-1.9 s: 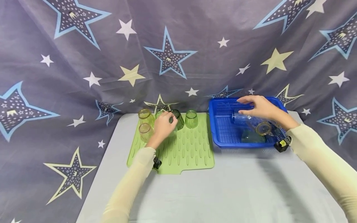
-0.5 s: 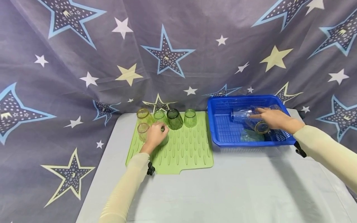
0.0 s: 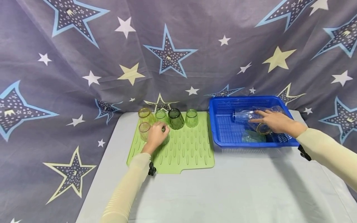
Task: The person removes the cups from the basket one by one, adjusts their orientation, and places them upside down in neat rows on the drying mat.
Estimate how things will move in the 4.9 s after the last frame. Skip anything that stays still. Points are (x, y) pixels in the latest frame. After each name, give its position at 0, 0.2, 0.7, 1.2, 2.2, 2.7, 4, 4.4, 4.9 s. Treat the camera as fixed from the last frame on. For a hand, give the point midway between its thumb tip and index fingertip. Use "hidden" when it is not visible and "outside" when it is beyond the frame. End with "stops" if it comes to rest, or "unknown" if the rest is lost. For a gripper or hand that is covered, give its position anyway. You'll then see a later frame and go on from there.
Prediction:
amber glass: (259, 126) (259, 126) (251, 125) (247, 125) (242, 118) (242, 115) (240, 112) (241, 110) (242, 109)
right hand: (255, 121) (253, 124) (244, 127) (241, 125) (236, 117) (236, 113) (236, 108) (238, 105) (240, 103)

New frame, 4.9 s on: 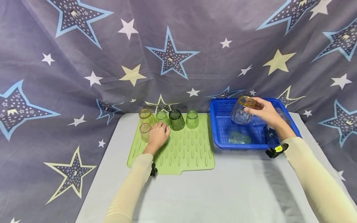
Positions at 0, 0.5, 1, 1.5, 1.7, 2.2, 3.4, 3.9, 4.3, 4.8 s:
amber glass: (243, 110) (235, 114) (226, 118) (222, 121) (220, 122) (214, 124) (215, 128) (214, 128) (211, 129) (204, 127)
left hand: (164, 126) (163, 127) (163, 127) (165, 129) (167, 126) (192, 112) (220, 120) (217, 119) (214, 119) (206, 119)
right hand: (241, 105) (233, 109) (224, 113) (220, 115) (217, 116) (210, 117) (211, 122) (208, 121) (205, 121) (211, 116)

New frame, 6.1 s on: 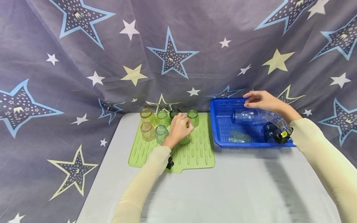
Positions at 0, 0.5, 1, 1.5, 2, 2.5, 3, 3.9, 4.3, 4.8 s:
right hand: (239, 102) (239, 106) (237, 111) (236, 113) (237, 114) stops

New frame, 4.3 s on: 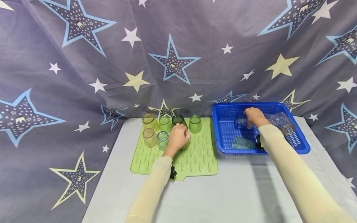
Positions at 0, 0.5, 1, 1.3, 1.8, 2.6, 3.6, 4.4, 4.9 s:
clear bluish glass: (245, 123) (245, 123) (244, 122) (245, 123) (242, 119) (241, 113) (233, 114) (226, 118) (221, 119)
left hand: (182, 132) (182, 133) (182, 132) (182, 132) (181, 132) (181, 132) (182, 132) (188, 125) (202, 111)
right hand: (242, 120) (242, 119) (243, 119) (243, 120) (241, 118) (241, 112) (233, 115) (227, 117) (220, 118)

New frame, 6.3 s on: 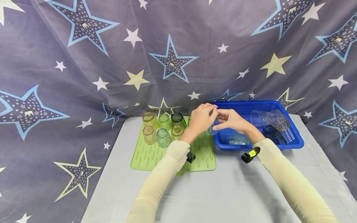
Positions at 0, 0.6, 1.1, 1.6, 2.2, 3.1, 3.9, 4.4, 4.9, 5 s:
clear bluish glass: (210, 122) (208, 124) (204, 125) (198, 131) (196, 138) stops
left hand: (212, 108) (208, 111) (202, 112) (198, 118) (197, 127) (198, 128) (197, 129) (199, 128) stops
right hand: (207, 119) (205, 121) (209, 117) (218, 121) (232, 135) (232, 133) (234, 134) (233, 130) (231, 134) (232, 134)

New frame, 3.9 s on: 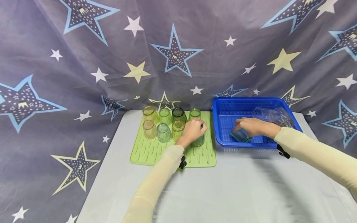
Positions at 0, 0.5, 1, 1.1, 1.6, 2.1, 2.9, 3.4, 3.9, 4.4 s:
teal green glass: (240, 134) (239, 133) (238, 134) (237, 134) (237, 133) (237, 133) (237, 133) (237, 132) (237, 130) (235, 121)
right hand: (236, 131) (236, 127) (233, 131) (234, 131) (235, 131) (233, 131) (235, 131) (235, 130) (234, 128) (232, 121)

